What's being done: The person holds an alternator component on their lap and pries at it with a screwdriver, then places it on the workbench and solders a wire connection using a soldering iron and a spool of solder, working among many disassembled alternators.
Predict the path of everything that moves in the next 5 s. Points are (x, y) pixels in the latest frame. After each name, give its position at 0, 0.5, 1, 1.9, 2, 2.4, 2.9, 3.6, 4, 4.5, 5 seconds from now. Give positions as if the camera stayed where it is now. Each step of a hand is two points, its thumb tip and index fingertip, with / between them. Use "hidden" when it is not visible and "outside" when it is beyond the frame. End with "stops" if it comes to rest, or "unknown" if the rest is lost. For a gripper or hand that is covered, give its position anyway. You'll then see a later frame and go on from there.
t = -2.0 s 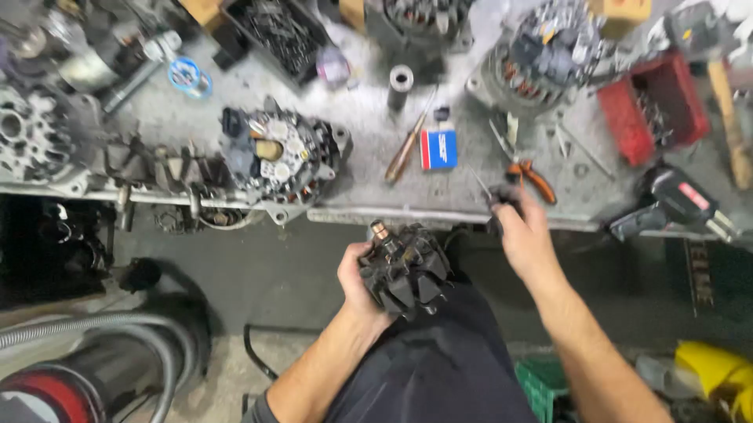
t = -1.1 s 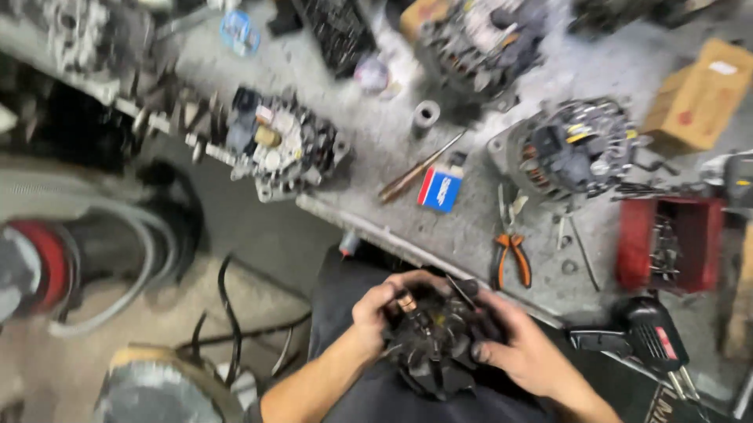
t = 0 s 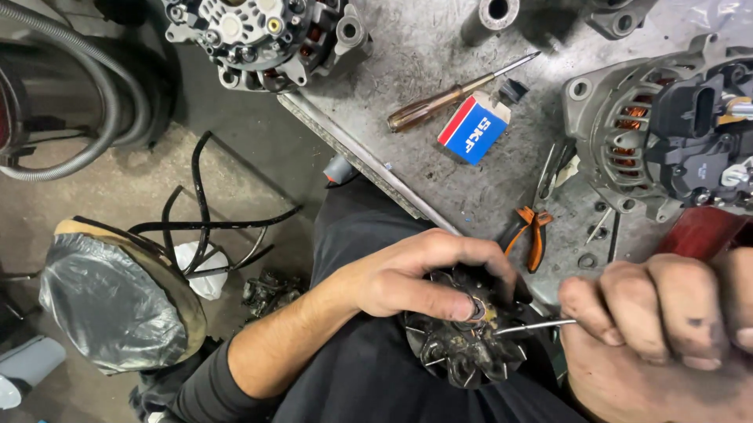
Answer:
dark claw-pole alternator rotor: (467, 335) (469, 335) (471, 335) (475, 333) (477, 333) (474, 331) (475, 330) (484, 341) (487, 344) (491, 341) (487, 332)
black-handled flat screwdriver: (565, 322) (552, 329) (545, 320) (547, 320) (543, 316) (550, 322) (549, 332) (571, 313) (568, 316) (570, 330) (576, 321)
left hand: (468, 315)/(497, 297) (471, 316)/(494, 304) (479, 314)/(497, 296) (488, 308)/(502, 305) (490, 308)/(506, 306) (487, 306)/(487, 315) (484, 302)/(482, 313) (499, 321)/(492, 312) (502, 324)/(495, 312) (504, 317)/(508, 296) (499, 305)/(506, 295)
right hand: outside/(740, 360) (731, 357)/(722, 359) (734, 354)/(712, 349) (739, 359)/(734, 346) (732, 326)/(721, 331) (731, 364)/(714, 362) (701, 396)/(707, 395) (747, 295)/(705, 334) (751, 296)/(702, 333) (752, 349)/(728, 371) outside/(723, 352)

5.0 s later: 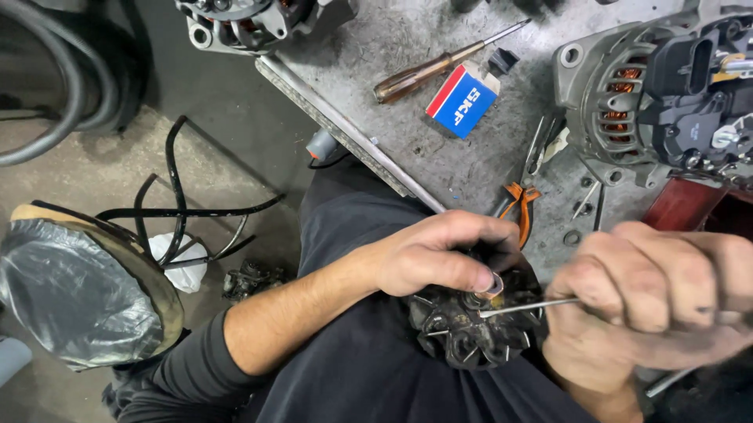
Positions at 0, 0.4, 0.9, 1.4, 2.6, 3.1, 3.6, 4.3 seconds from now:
dark claw-pole alternator rotor: (474, 315) (466, 303) (465, 303) (468, 303) (466, 301) (476, 311) (477, 312) (475, 307)
black-handled flat screwdriver: (565, 302) (556, 311) (563, 308) (557, 307) (536, 304) (528, 288) (526, 265) (555, 300)
left hand: (486, 287)/(494, 277) (476, 272)/(483, 269) (474, 270)/(475, 274) (478, 269)/(481, 275) (475, 264)/(473, 277) (488, 275)/(510, 268) (490, 281)/(514, 271) (487, 274)/(510, 270)
right hand: (751, 297)/(712, 330) (744, 362)/(716, 370) outside/(716, 360) outside/(723, 383) (728, 387)/(712, 375) outside/(697, 304) (655, 120)/(620, 211) (750, 319)/(728, 332)

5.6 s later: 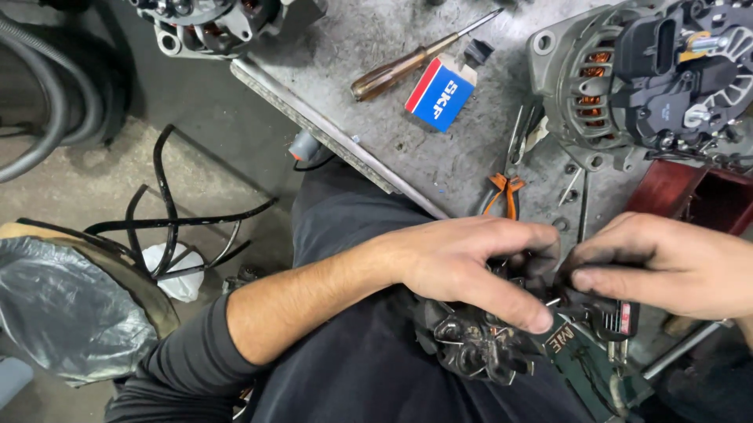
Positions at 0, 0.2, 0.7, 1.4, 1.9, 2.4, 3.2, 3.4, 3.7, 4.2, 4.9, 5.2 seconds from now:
dark claw-pole alternator rotor: (480, 329) (481, 328) (484, 341) (478, 342) (484, 345) (488, 354) (485, 338) (480, 328) (480, 322) (477, 320) (491, 322) (454, 268)
black-handled flat screwdriver: (567, 282) (576, 283) (578, 308) (567, 327) (568, 327) (555, 319) (541, 316) (531, 309) (531, 307) (534, 306) (591, 281) (602, 260)
left hand: (545, 335)/(560, 254) (542, 332)/(541, 291) (547, 361)/(563, 298) (537, 365)/(551, 304) (547, 362)/(539, 307) (554, 375)/(551, 310) (537, 343)/(538, 285) (532, 317)/(530, 280) (528, 307)/(524, 282) (521, 302)/(521, 275) (533, 318)/(554, 240) (447, 224)/(490, 195)
right hand: (586, 296)/(582, 297) (595, 303)/(577, 294) (591, 329)/(569, 310) (577, 346)/(567, 312) (577, 340)/(564, 314) (566, 334)/(548, 325) (544, 323)/(545, 320) (536, 313)/(533, 312) (534, 309)/(525, 299) (539, 314)/(527, 289) (607, 287)/(597, 258) (597, 277)/(583, 254)

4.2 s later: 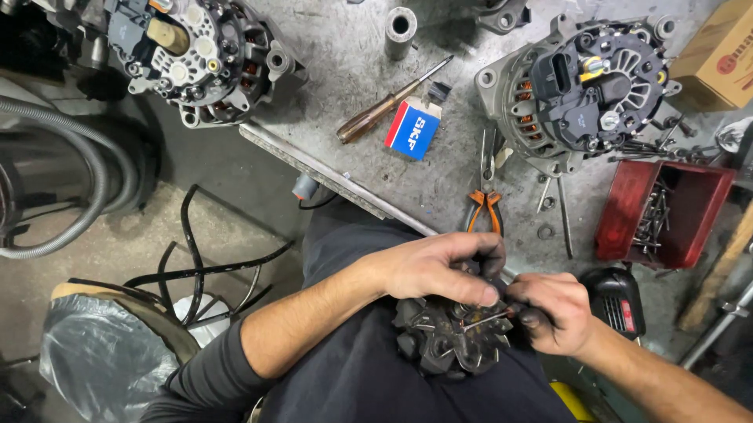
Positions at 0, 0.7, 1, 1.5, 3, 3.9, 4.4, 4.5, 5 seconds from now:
dark claw-pole alternator rotor: (455, 324) (460, 321) (422, 278) (414, 166) (408, 272) stops
black-handled flat screwdriver: (518, 310) (566, 280) (572, 259) (506, 178) (505, 307) (500, 304) stops
left hand: (488, 302)/(493, 279) (491, 312)/(508, 243) (408, 239)/(448, 211) (359, 100)/(391, 86) (414, 226)/(425, 243) (422, 230)/(435, 240) stops
right hand: (520, 316)/(512, 296) (581, 283)/(568, 258) (568, 275)/(557, 256) (438, 240)/(484, 159) (526, 332)/(506, 293) (511, 326)/(494, 290) stops

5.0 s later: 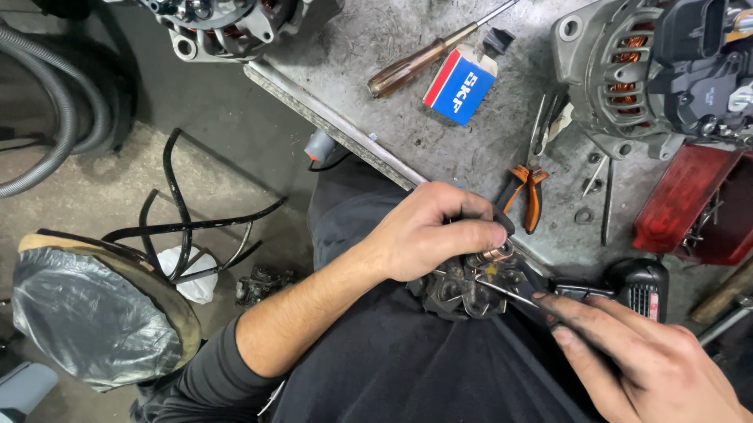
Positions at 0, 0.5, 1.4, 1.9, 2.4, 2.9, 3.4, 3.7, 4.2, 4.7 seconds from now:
black-handled flat screwdriver: (551, 314) (528, 337) (538, 336) (566, 324) (559, 323) (557, 313) (551, 310) (544, 309) (548, 310) (555, 303)
left hand: (497, 236)/(495, 243) (511, 264)/(499, 258) (509, 255)/(502, 249) (506, 253)/(504, 252) (512, 262)/(492, 257) (508, 258)/(495, 257) (505, 257)/(493, 257) (503, 255)/(491, 257) (500, 253)/(486, 256) (498, 254)/(485, 258)
right hand: (563, 340)/(552, 303) (531, 354)/(502, 299) (530, 364)/(509, 293) (571, 342)/(559, 304) (558, 341)/(552, 305) (568, 340)/(552, 299) (566, 345)/(548, 301) (572, 348)/(544, 305) (580, 346)/(547, 305) (575, 335)/(548, 299)

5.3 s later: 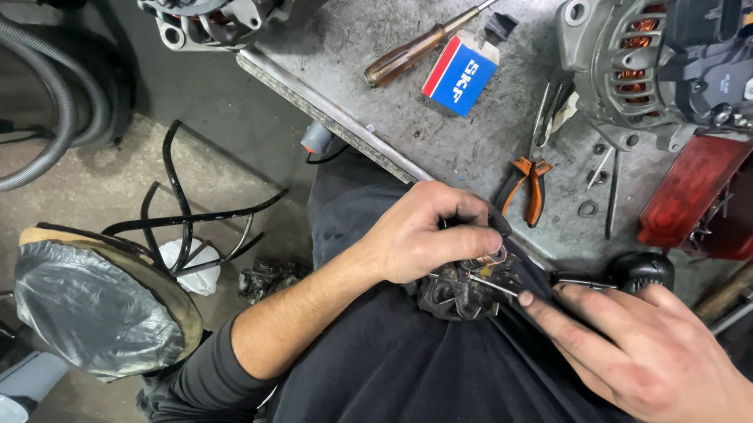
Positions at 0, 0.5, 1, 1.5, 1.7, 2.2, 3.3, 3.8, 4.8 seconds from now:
dark claw-pole alternator rotor: (466, 275) (469, 287) (469, 289) (465, 290) (462, 287) (459, 275) stops
black-handled flat screwdriver: (541, 305) (555, 312) (554, 313) (543, 318) (543, 319) (545, 310) stops
left hand: (493, 245)/(483, 247) (497, 263)/(481, 253) (497, 276)/(475, 255) (493, 274)/(471, 254) (487, 268)/(467, 252) (473, 255)/(461, 251) stops
right hand: (566, 344)/(534, 301) (568, 341)/(549, 300) (588, 347)/(540, 304) (597, 351)/(532, 306) (597, 339)/(528, 314) (578, 336)/(529, 308) (550, 338)/(545, 298) (544, 334)/(540, 294) (550, 339)/(542, 301)

